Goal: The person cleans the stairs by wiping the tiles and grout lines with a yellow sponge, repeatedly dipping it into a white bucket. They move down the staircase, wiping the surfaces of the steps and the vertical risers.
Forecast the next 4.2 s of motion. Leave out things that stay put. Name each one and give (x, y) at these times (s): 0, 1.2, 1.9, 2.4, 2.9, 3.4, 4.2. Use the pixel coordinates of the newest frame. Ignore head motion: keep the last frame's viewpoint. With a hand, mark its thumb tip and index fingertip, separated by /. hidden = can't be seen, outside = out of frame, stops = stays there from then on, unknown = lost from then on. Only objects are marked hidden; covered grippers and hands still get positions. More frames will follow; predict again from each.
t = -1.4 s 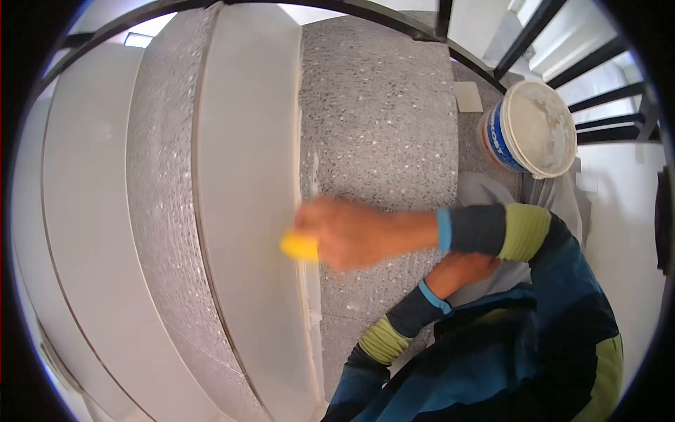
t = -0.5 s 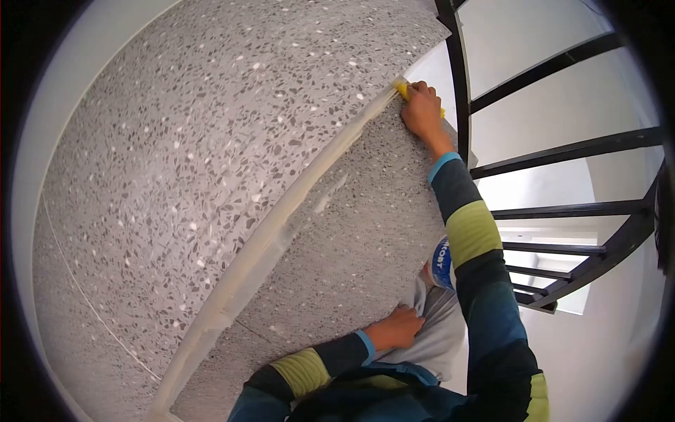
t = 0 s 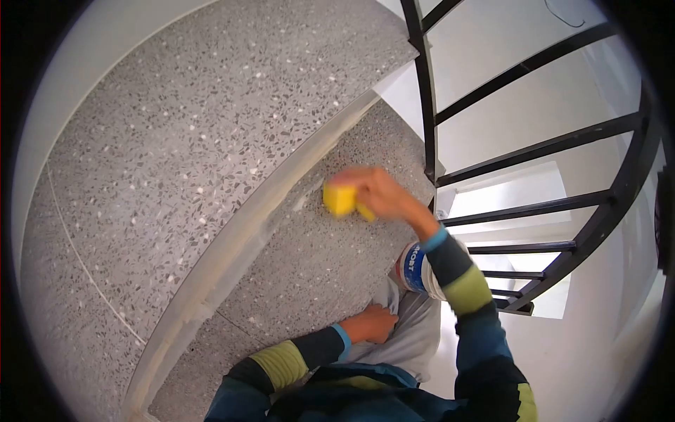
yellow sponge: (344, 200) (434, 267) (458, 236) (407, 127) (420, 163) (469, 189) (449, 176)
right hand: (360, 191)/(337, 177) (433, 271)/(429, 261) (457, 247)/(469, 223) (391, 133)/(395, 120) (410, 180)/(413, 164) (470, 186)/(481, 171) (448, 175)/(445, 171)

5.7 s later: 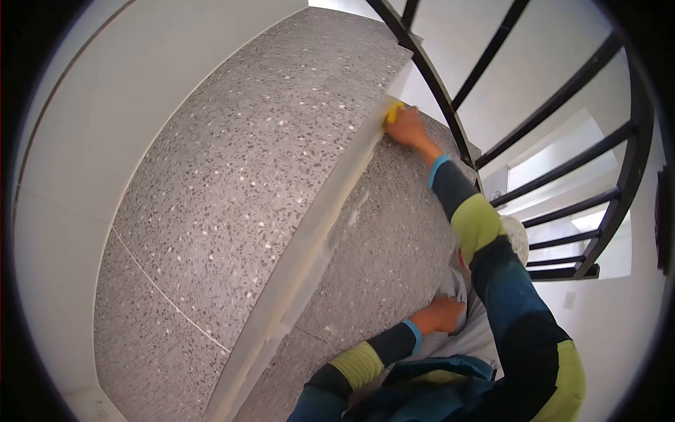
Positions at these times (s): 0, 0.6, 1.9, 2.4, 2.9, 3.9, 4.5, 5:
yellow sponge: (394, 113) (510, 241) (497, 252) (499, 253) (502, 256) stops
left hand: (454, 316)/(460, 307) (453, 320)/(465, 307) (493, 261)/(496, 217) (505, 246)/(502, 199) (504, 249)/(501, 208) (532, 304)/(547, 269) (519, 300)/(535, 269) (515, 295)/(530, 266)
right hand: (382, 122)/(396, 113) (505, 249)/(519, 227) (485, 271)/(491, 269) (486, 270)/(492, 269) (488, 271)/(493, 271) (490, 274)/(492, 276) (491, 279)/(490, 279) (489, 282)/(489, 281)

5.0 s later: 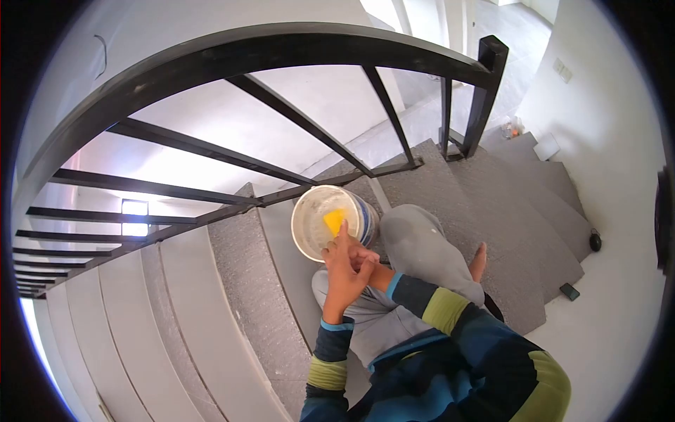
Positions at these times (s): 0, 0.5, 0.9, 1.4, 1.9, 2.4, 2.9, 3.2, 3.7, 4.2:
yellow sponge: (335, 222) (336, 221) (336, 221) (335, 223) (320, 238) (329, 229) (336, 221) (331, 221) (317, 225) (319, 229)
left hand: (365, 257)/(342, 221) (370, 259)/(351, 223) (367, 256)/(348, 222) (367, 257)/(351, 224) (355, 313)/(344, 298) (361, 339)/(351, 326) (360, 354)/(355, 340) (355, 346)/(354, 334) (342, 333)/(342, 322) (340, 329)/(341, 318)
right hand: (327, 274)/(337, 266) (328, 275)/(336, 266) (331, 276)/(340, 267) (332, 277)/(340, 267) (311, 246)/(312, 228) (340, 221)/(341, 211) (335, 233)/(340, 222) (334, 227)/(327, 224) (313, 232)/(317, 226) (319, 230)/(305, 217)

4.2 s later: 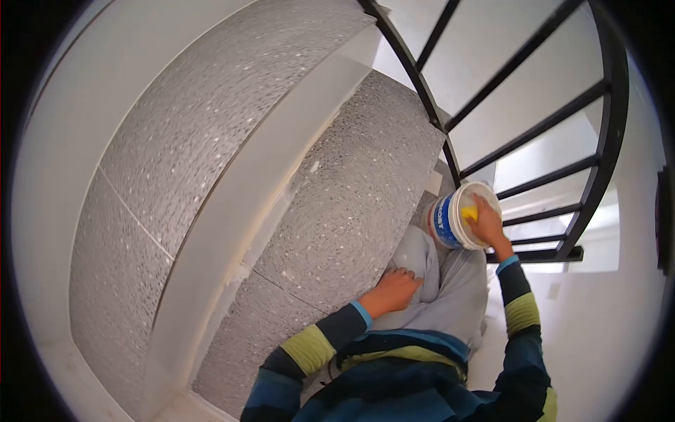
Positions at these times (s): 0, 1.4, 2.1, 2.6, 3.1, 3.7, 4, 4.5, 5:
yellow sponge: (470, 213) (348, 94) (382, 76) (319, 137) (371, 80) (375, 83) (337, 144) (370, 99) (361, 83)
right hand: (471, 214)/(473, 197) (341, 104)/(353, 91) (373, 70)/(396, 60) (315, 146)/(329, 120) (365, 65)/(378, 60) (372, 65)/(377, 69) (336, 139)/(331, 128) (371, 100)/(369, 82) (369, 88)/(357, 78)

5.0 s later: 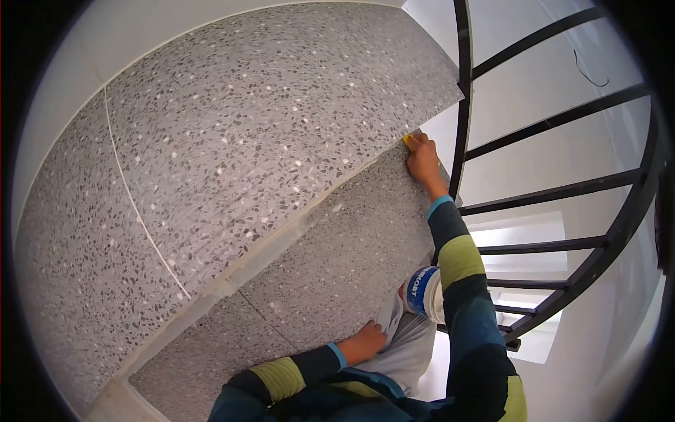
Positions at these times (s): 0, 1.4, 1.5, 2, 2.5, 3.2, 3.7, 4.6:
yellow sponge: (409, 141) (394, 152) (345, 197) (400, 200) (425, 155) (366, 203) (339, 197) (395, 178)
right hand: (415, 150)/(408, 135) (395, 159)/(394, 148) (361, 207)/(354, 188) (398, 219)/(420, 209) (419, 155)/(438, 139) (369, 215)/(370, 186) (339, 212)/(345, 194) (397, 184)/(402, 167)

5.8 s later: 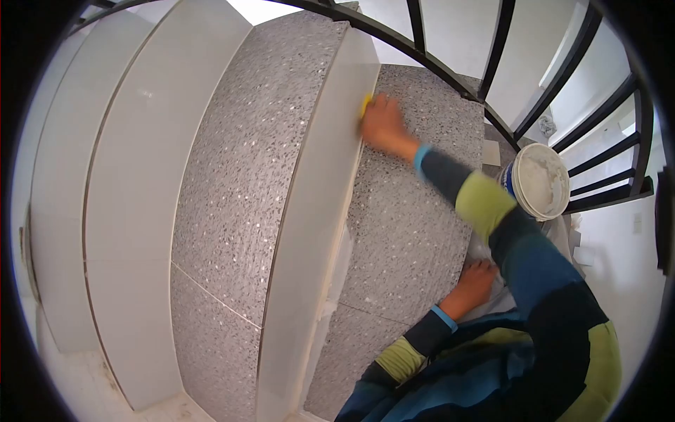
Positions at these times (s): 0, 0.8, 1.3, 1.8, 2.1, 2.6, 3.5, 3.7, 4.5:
yellow sponge: (366, 105) (383, 79) (365, 165) (374, 111) (369, 117) (372, 95) (475, 186) (544, 178) (526, 186)
left hand: (484, 282)/(495, 267) (487, 283)/(494, 267) (491, 286)/(498, 266) (491, 284)/(497, 269) (491, 285)/(496, 273) (491, 285)/(496, 271) (486, 283)/(494, 269) (482, 281)/(493, 265) (478, 322)/(485, 306)
right hand: (367, 123)/(370, 108) (373, 77)/(384, 52) (364, 163)/(362, 143) (388, 113)/(367, 103) (381, 120)/(364, 115) (383, 98)/(364, 89) (485, 194)/(473, 164) (545, 179)/(546, 164) (522, 195)/(522, 183)

